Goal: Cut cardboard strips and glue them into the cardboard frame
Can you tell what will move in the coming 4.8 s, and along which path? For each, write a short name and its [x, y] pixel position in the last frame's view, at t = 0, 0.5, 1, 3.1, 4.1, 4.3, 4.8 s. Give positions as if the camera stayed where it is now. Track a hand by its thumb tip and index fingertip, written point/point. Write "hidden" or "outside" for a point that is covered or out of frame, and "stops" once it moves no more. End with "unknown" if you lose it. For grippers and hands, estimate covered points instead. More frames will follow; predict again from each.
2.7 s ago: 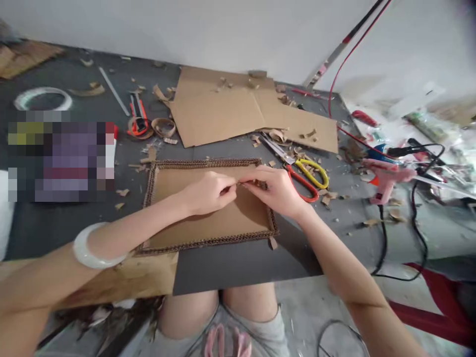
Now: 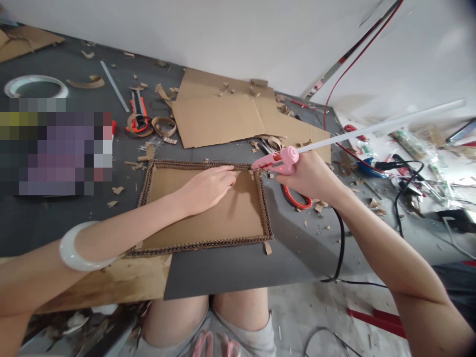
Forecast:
pink hot glue gun: [281, 161] [282, 160] [284, 160] hidden [316, 171] [314, 171] [310, 172]
left hand: [230, 185]/[235, 185] [230, 186]/[234, 187] [229, 185]/[233, 186] [255, 164]/[256, 165] [258, 169]/[250, 166] stops

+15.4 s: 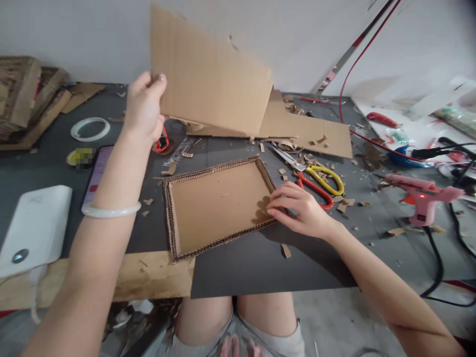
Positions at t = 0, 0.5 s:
wide cardboard sheet: [210, 79] [203, 49]
left hand: [169, 76]/[172, 77] [138, 45]/[142, 49]
right hand: [271, 212]/[267, 211] [264, 160]/[259, 157]

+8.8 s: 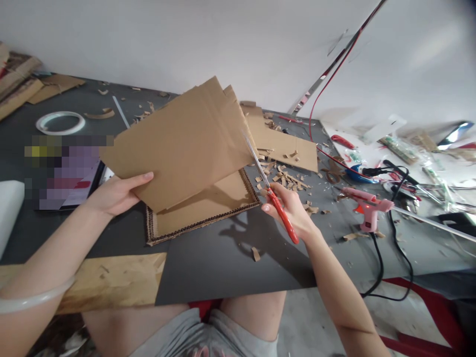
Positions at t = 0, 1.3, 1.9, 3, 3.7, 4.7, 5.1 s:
wide cardboard sheet: [181, 148] [181, 142] [180, 143] [182, 148] [183, 150] [187, 155] [187, 158]
left hand: [158, 174]/[155, 160] [157, 174]/[149, 153] [156, 175]/[153, 156] [157, 175]/[155, 160] [155, 175]/[152, 160] [159, 183]/[157, 166] [157, 181]/[155, 162]
right hand: [258, 204]/[268, 202] [267, 213]/[266, 199] [260, 204]/[264, 200] [260, 196]/[272, 208] [259, 196]/[272, 210] stops

